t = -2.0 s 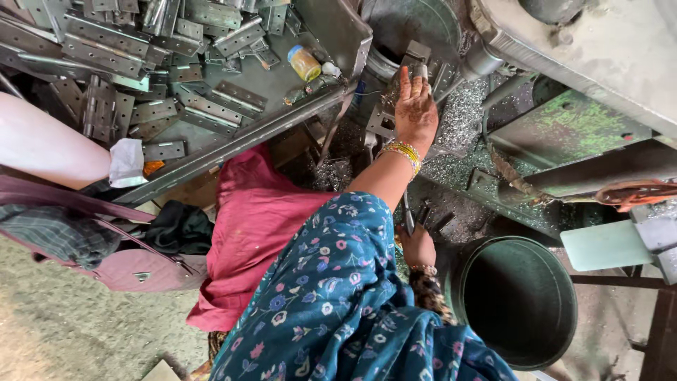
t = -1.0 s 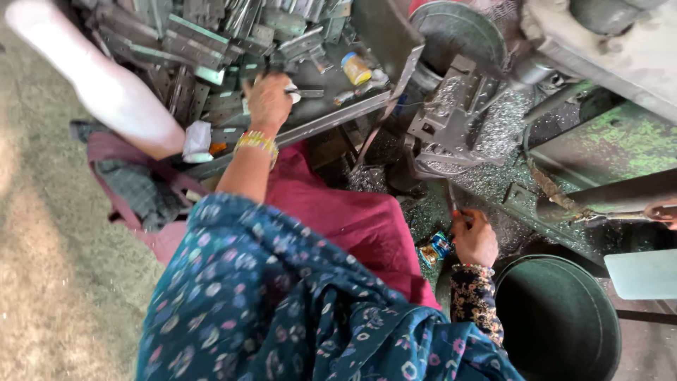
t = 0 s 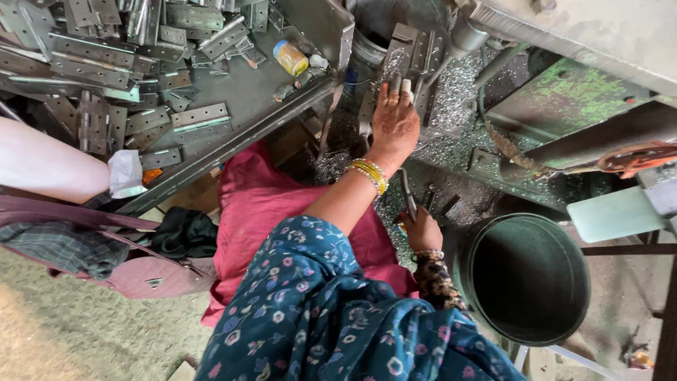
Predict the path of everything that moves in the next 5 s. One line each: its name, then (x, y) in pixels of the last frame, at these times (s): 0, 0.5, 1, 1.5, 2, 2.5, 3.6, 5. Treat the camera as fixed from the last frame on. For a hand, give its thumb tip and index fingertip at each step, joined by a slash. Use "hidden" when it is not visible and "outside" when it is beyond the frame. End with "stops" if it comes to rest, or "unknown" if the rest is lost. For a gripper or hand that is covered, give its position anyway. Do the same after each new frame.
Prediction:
bent metal lever handle: (409, 201) (415, 194) (421, 183) (415, 186) (411, 193) (410, 195) (416, 175) (413, 192)
steel hinge: (406, 85) (409, 82) (413, 70) (411, 66) (413, 65) (410, 58) (405, 90) (400, 87)
left hand: (410, 117)/(406, 104) (415, 105)/(412, 93) (416, 94)/(414, 79) (415, 89)/(414, 76) (418, 80)/(416, 69) (420, 80)/(418, 64) (413, 117)/(406, 112) (414, 116)/(407, 100)
right hand: (403, 209)/(414, 211) (412, 206)/(427, 210) (416, 202)/(428, 207) (412, 204)/(427, 210) (405, 206)/(419, 209) (400, 208)/(409, 211) (426, 177)/(438, 174) (404, 201)/(418, 209)

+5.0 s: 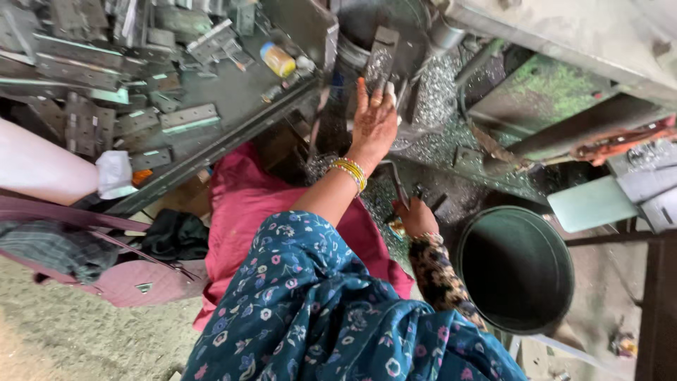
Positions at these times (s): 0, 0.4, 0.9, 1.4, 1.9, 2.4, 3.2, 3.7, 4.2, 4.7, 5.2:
steel hinge: (385, 89) (386, 94) (393, 86) (396, 69) (390, 62) hidden hidden hidden hidden hidden hidden
steel hinge: (189, 119) (189, 119) (189, 119) (189, 119) (189, 119) (185, 111) (390, 106) (391, 93) (390, 85) (393, 77) (392, 66)
left hand: (399, 116)/(391, 100) (393, 117)/(389, 114) (396, 112)/(391, 114) (399, 95)/(395, 90) (402, 86)/(396, 73) (211, 109)/(206, 93) (377, 85)/(381, 76) (397, 121)/(391, 115) (395, 108)/(392, 99) (400, 94)/(397, 82) (400, 79)/(397, 59)
right hand: (392, 200)/(406, 207) (395, 200)/(407, 208) (398, 201)/(409, 211) (397, 203)/(410, 212) (396, 204)/(403, 206) (421, 184)/(426, 186) (411, 185)/(417, 183) (402, 191)/(418, 179) (400, 207)/(409, 210) (394, 206)/(407, 207) (385, 213)/(394, 221)

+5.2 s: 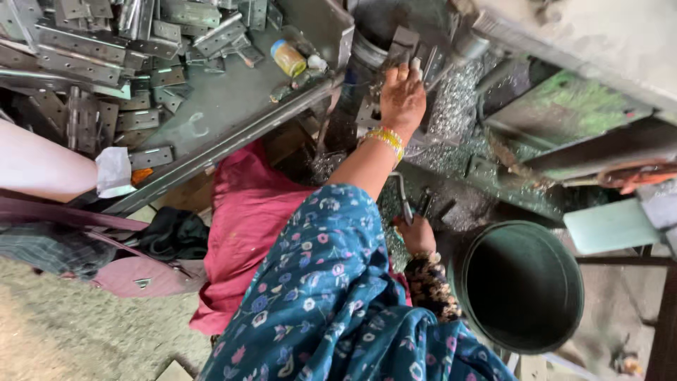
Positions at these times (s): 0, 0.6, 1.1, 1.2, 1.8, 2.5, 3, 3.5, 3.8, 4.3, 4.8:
bent metal lever handle: (405, 205) (416, 189) (416, 189) (413, 188) (406, 206) (413, 192) (406, 203) (405, 205) (414, 189) stops
steel hinge: (410, 68) (423, 83) (403, 105) (408, 96) (411, 85) (407, 78) (403, 68) (407, 59) hidden hidden hidden
steel hinge: hidden hidden hidden hidden hidden hidden hidden hidden hidden outside (202, 71)
steel hinge: hidden hidden hidden hidden hidden hidden hidden hidden hidden outside (243, 94)
left hand: (418, 80)/(416, 59) (430, 101)/(436, 84) (412, 131)/(402, 115) (410, 122)/(404, 114) (416, 107)/(411, 97) (409, 107)/(406, 92) (408, 104)/(407, 83) (417, 88)/(414, 74) (309, 79)/(306, 66) (216, 14)/(210, 2) (204, 71)/(198, 62)
right hand: (392, 218)/(401, 227) (433, 181)/(440, 179) (428, 185)/(437, 182) (424, 191)/(434, 187) (401, 214)/(409, 218) (404, 209)/(416, 215) (397, 214)/(409, 221) (396, 217)/(409, 223) (440, 200)/(447, 193) (447, 174)/(457, 178) (438, 170)/(445, 171)

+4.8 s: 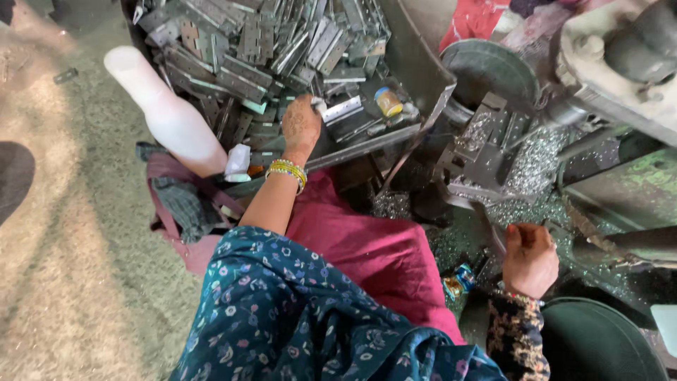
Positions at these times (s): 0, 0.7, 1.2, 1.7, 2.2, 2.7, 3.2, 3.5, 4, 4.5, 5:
bent metal lever handle: (492, 233) (492, 233) (494, 234) (489, 232) (488, 240) (482, 243) (478, 246) (477, 247) (474, 250) (486, 243) (483, 238)
steel hinge: (313, 106) (322, 123) (473, 162) (485, 151) (489, 151) (489, 147) (492, 142) (491, 136) (497, 132) (477, 162) (502, 156)
left hand: (315, 106)/(312, 99) (335, 122)/(328, 118) (468, 164)/(475, 149) (481, 183)/(476, 175) (489, 175)/(483, 165) (489, 169)/(485, 157) (488, 165)/(488, 147) (489, 162)/(487, 153) (494, 152)/(493, 141) (477, 192)/(481, 168) (508, 175)/(501, 166)
right hand: (512, 227)/(518, 230) (503, 233)/(510, 237) (497, 237)/(503, 241) (486, 241)/(498, 239) (477, 249)/(496, 242) (472, 261)/(488, 270) (464, 263)/(479, 274) (466, 268)/(479, 282) (460, 271)/(467, 273) (502, 240)/(521, 238) (492, 243)/(505, 241)

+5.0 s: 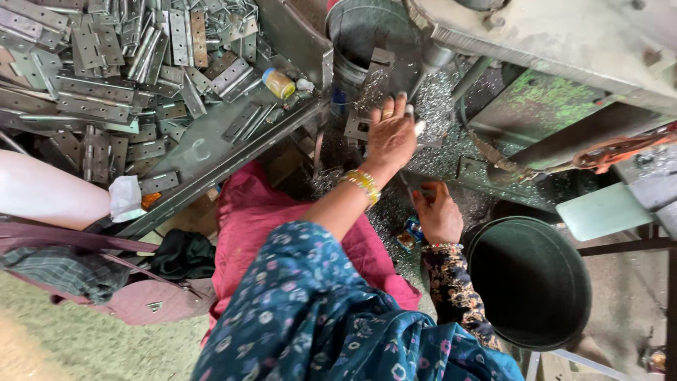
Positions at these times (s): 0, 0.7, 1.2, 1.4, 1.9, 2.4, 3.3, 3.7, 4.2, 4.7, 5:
bent metal lever handle: (408, 190) (402, 214) (402, 210) (408, 199) (400, 211) (405, 213) (411, 200) (407, 201) (399, 211) stops
steel hinge: (402, 108) (391, 105) (389, 97) (391, 88) (386, 90) (390, 77) hidden hidden hidden hidden hidden
steel hinge: (241, 123) (241, 123) (241, 123) (241, 123) (241, 123) (241, 123) (258, 106) (389, 124) (386, 107) (389, 98) (390, 91)
left hand: (412, 126)/(405, 118) (403, 129)/(392, 114) (395, 119)/(392, 104) (395, 113)/(391, 108) (393, 116)/(390, 105) (398, 107)/(396, 99) (257, 107)/(248, 97) (398, 149)/(398, 134) (400, 130)/(392, 111) (396, 122)/(393, 115) (397, 113)/(394, 101)
right hand: (416, 193)/(428, 187) (395, 225)/(404, 225) (398, 224)/(404, 226) (403, 218)/(416, 223) (395, 222)/(407, 224) (393, 224)/(407, 229) (422, 192)/(429, 194) (416, 196)/(424, 197) (393, 224)/(404, 230) stops

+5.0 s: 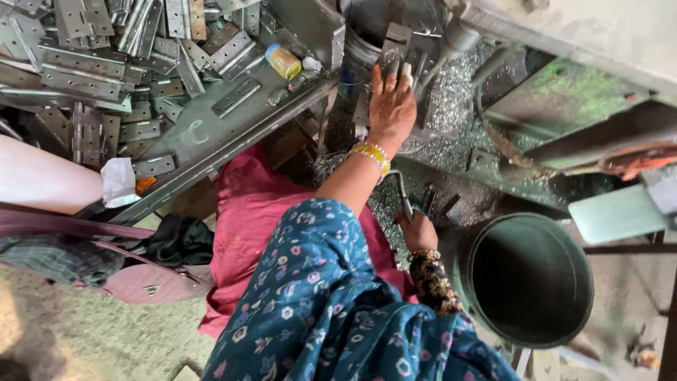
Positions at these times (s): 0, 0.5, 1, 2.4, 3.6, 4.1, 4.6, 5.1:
bent metal lever handle: (405, 201) (404, 202) (416, 190) (416, 193) (412, 192) (418, 185) stops
steel hinge: (403, 72) (407, 65) (408, 105) (403, 93) (401, 67) (399, 60) (403, 60) hidden
steel hinge: (236, 97) (236, 97) (236, 97) (236, 97) (236, 97) (236, 97) (236, 97) (212, 100)
left hand: (409, 96)/(407, 82) (411, 89)/(408, 75) (409, 120)/(412, 105) (410, 116)/(403, 113) (407, 99)/(403, 92) (409, 86)/(406, 73) (412, 85)/(408, 73) (264, 93)/(263, 82)
right hand: (401, 211)/(408, 219) (394, 219)/(407, 219) (428, 180)/(440, 174) (427, 196)/(434, 192) (404, 212)/(415, 212) (413, 204)/(426, 206) stops

